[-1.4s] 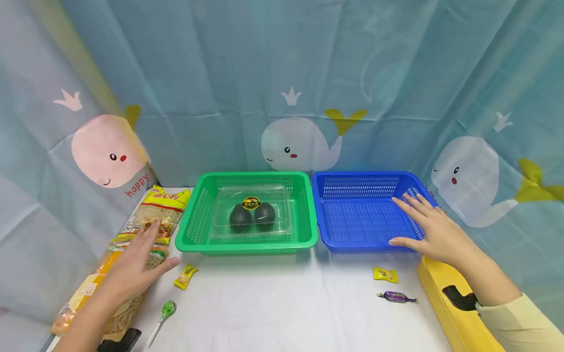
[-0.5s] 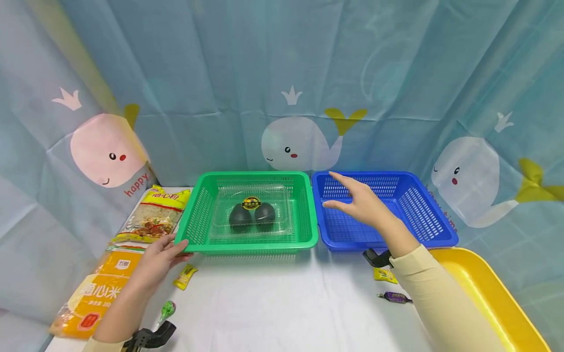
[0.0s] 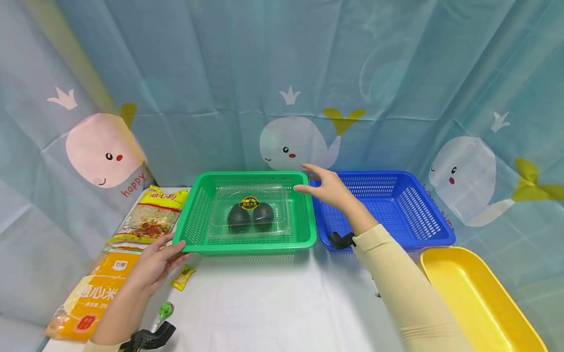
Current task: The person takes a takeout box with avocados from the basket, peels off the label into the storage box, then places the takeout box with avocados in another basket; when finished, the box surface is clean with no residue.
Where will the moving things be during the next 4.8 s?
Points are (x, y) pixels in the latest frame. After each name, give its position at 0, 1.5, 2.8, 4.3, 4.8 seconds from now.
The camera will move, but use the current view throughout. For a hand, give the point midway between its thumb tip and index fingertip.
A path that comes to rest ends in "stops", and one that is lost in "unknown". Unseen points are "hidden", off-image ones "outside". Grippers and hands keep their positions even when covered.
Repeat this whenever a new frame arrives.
clear takeout box with avocados: (249, 211) (249, 210) (274, 210) (317, 277) (318, 293)
black and yellow label sticker: (249, 203) (249, 203) (273, 201) (318, 265) (316, 283)
right hand: (291, 175) (267, 190) (303, 185) (350, 244) (346, 263)

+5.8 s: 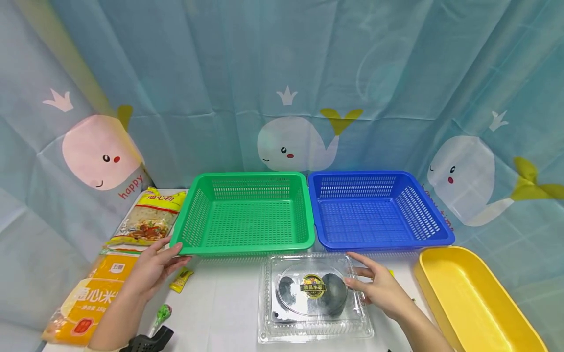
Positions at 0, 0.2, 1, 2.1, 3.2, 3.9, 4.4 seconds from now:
black and yellow label sticker: (313, 286) (312, 286) (312, 286) (312, 286) (315, 288) (366, 263) (404, 249)
left hand: (173, 240) (170, 240) (231, 256) (262, 277) stops
right hand: (341, 267) (340, 268) (340, 260) (303, 282) (309, 288) (364, 262) (403, 247)

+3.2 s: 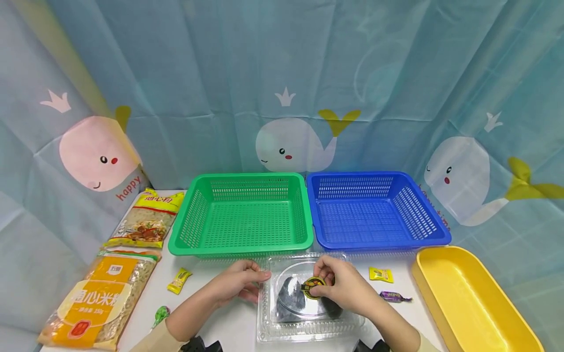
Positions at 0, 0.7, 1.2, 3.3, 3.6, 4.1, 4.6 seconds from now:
clear takeout box with avocados: (311, 296) (311, 296) (311, 296) (311, 296) (313, 297) (318, 305) (331, 289)
black and yellow label sticker: (314, 287) (364, 262) (401, 249) (441, 269) stops
left hand: (261, 277) (260, 277) (260, 276) (261, 277) (262, 284) (266, 289) (274, 271)
right hand: (308, 288) (362, 262) (401, 247) (455, 255) (457, 233) (441, 228) (442, 228)

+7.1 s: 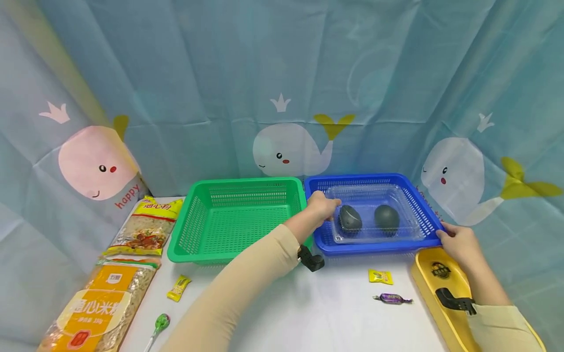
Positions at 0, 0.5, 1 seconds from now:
left hand: (327, 200) (328, 205) (335, 213)

